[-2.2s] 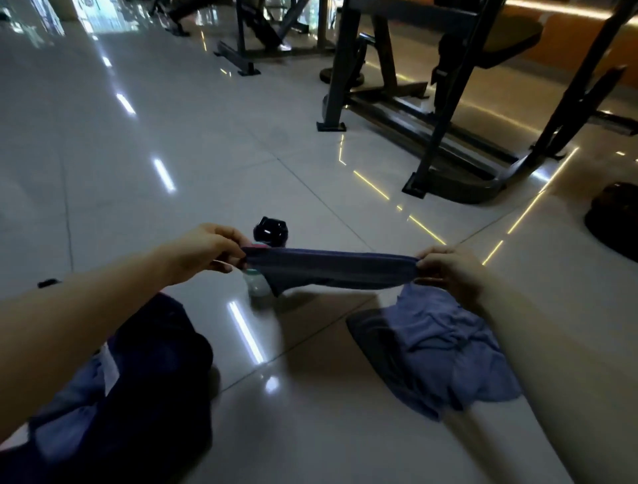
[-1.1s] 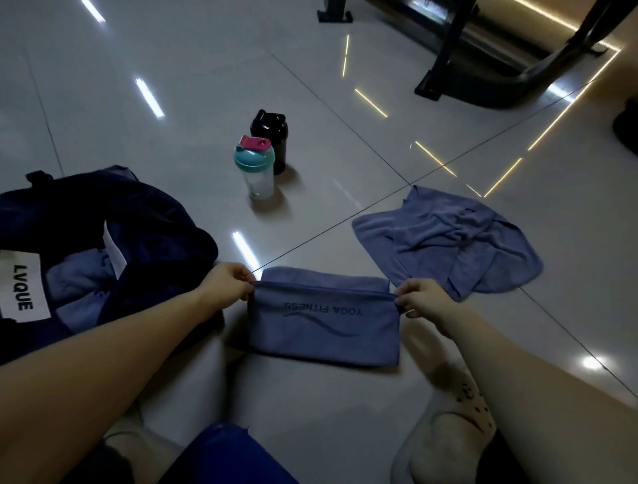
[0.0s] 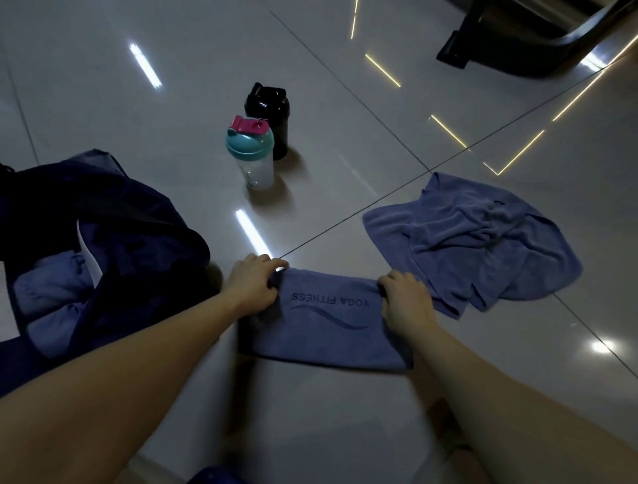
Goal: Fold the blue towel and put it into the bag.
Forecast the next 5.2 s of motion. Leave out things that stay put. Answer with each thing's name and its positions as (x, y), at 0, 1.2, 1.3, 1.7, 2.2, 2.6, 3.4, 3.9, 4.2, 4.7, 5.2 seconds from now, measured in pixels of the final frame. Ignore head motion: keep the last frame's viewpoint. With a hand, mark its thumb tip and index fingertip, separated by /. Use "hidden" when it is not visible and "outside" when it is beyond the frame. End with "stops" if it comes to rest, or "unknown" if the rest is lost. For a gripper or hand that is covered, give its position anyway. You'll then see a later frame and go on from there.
blue towel: (327, 319) (326, 306) (327, 307) (327, 306) (320, 307) (308, 311) (317, 298) (290, 180) (302, 257) (320, 355) (329, 336)
left hand: (271, 288)/(284, 269) (296, 330)/(284, 286) (293, 329)/(279, 285) (295, 324)/(287, 291) (281, 313)/(271, 289) (271, 325)/(247, 316) (253, 293)/(246, 289) (232, 164)/(237, 152) (254, 290)/(253, 288) (264, 365)/(269, 357) (292, 298)/(291, 298)
right hand: (390, 294)/(382, 292) (361, 365)/(369, 323) (373, 372)/(388, 326) (363, 343)/(381, 313) (365, 289)/(373, 270) (304, 266)/(307, 255) (294, 239)/(293, 235) (353, 147)/(341, 137) (356, 273)/(355, 268) (366, 370)/(368, 357) (377, 327)/(381, 317)

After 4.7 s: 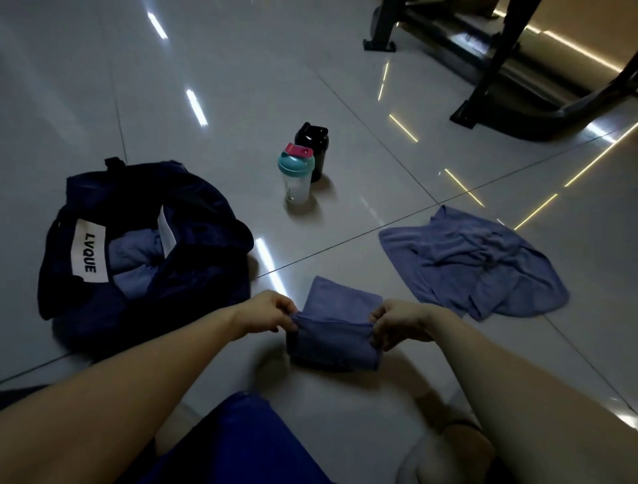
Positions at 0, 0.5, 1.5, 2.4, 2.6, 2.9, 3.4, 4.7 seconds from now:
blue towel: (337, 326) (344, 319) (343, 312) (341, 321) (340, 316) (350, 248) (335, 312) (344, 308)
left hand: (290, 330)/(295, 324) (316, 285)/(316, 285) (332, 313)/(330, 285) (331, 291)/(332, 283) (328, 293)/(329, 281) (329, 243)/(332, 231) (301, 328)/(302, 321) (329, 317)/(326, 286)
right hand: (374, 343)/(376, 332) (385, 318)/(389, 308) (342, 332)/(353, 307) (368, 306)/(370, 296) (367, 303)/(374, 294) (375, 252)/(375, 247) (366, 336)/(366, 326) (365, 298)/(379, 308)

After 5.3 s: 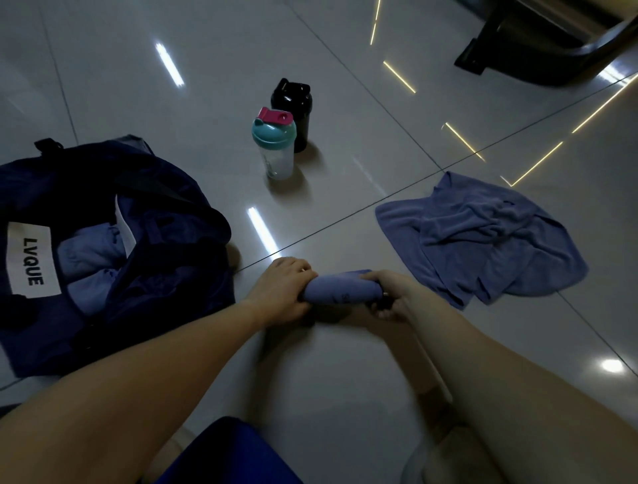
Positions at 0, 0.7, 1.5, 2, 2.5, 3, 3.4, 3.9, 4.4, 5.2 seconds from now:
blue towel: (339, 289) (88, 338) outside outside outside outside outside outside outside outside
navy duffel bag: (110, 259) (110, 259) (110, 259) (113, 266) (100, 261) (82, 257) (109, 261) (112, 263) (96, 263) (112, 264)
left hand: (310, 302)/(317, 279) (181, 231)/(184, 228) (2, 175)/outside (14, 232)/(11, 198) outside outside (19, 235)/(5, 230) (32, 266)/(30, 241) outside (5, 200)/(7, 209)
right hand: (357, 284)/(362, 292) (201, 234)/(215, 208) (39, 179)/(41, 164) (90, 197)/(83, 195) (51, 206)/(28, 197) (53, 220)/(44, 216) (43, 221)/(35, 215) (52, 244)/(63, 226) (54, 244)/(82, 228) (72, 248)/(94, 240)

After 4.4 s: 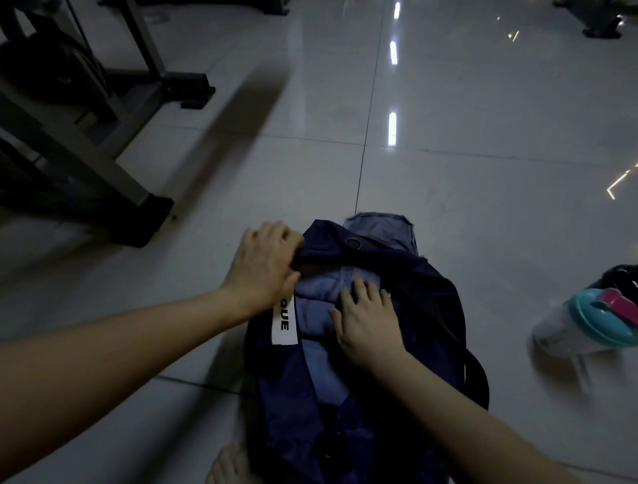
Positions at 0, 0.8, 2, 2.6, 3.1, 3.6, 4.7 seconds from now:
blue towel: (329, 286) (342, 285) (409, 284) (409, 284) (409, 284) (409, 284) hidden
navy duffel bag: (359, 354) (358, 353) (369, 324) (380, 335) (377, 305) (386, 309) (459, 339)
left hand: (293, 270)/(293, 249) (323, 250)/(319, 257) (343, 282)/(346, 264) (345, 306)/(340, 277) (346, 297)/(325, 272) (370, 292)/(350, 283) outside
right hand: (332, 308)/(345, 293) (334, 311)/(343, 305) (390, 333)/(411, 338) (486, 395)/(493, 416) (453, 327)/(454, 330) (495, 362)/(492, 367) outside

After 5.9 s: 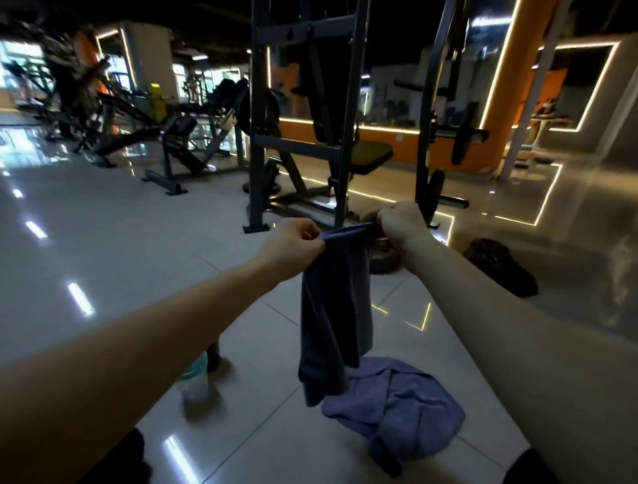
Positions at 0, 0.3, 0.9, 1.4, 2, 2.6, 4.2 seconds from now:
blue towel: (335, 304) (296, 298) (289, 318) (290, 306) (272, 339) (268, 351) (246, 283)
left hand: (323, 242)/(325, 244) (270, 242)/(269, 238) (239, 267)/(229, 270) (217, 275)/(216, 275) (286, 254)/(292, 251) (268, 229)/(271, 241) outside
right hand: (377, 219)/(362, 218) (343, 237)/(352, 244) (376, 279)/(370, 284) (389, 267)/(386, 268) (290, 265)/(284, 256) (284, 273)/(276, 275) (355, 101)/(350, 133)

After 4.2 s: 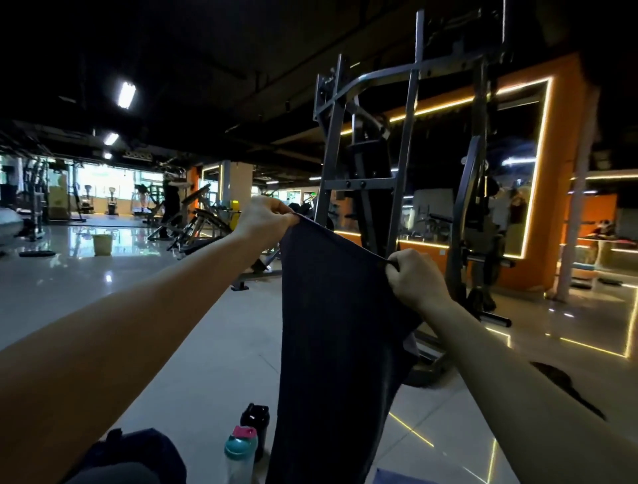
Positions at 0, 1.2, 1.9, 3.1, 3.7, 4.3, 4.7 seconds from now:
blue towel: (334, 349) (337, 376) outside outside outside outside outside
left hand: (296, 215)/(296, 218) (258, 245)/(255, 246) (279, 388)/(282, 388) outside outside outside (284, 455)/(286, 438)
right hand: (388, 262)/(386, 277) (436, 253)/(420, 260) (380, 397)/(380, 400) outside outside outside (296, 459)/(287, 455)

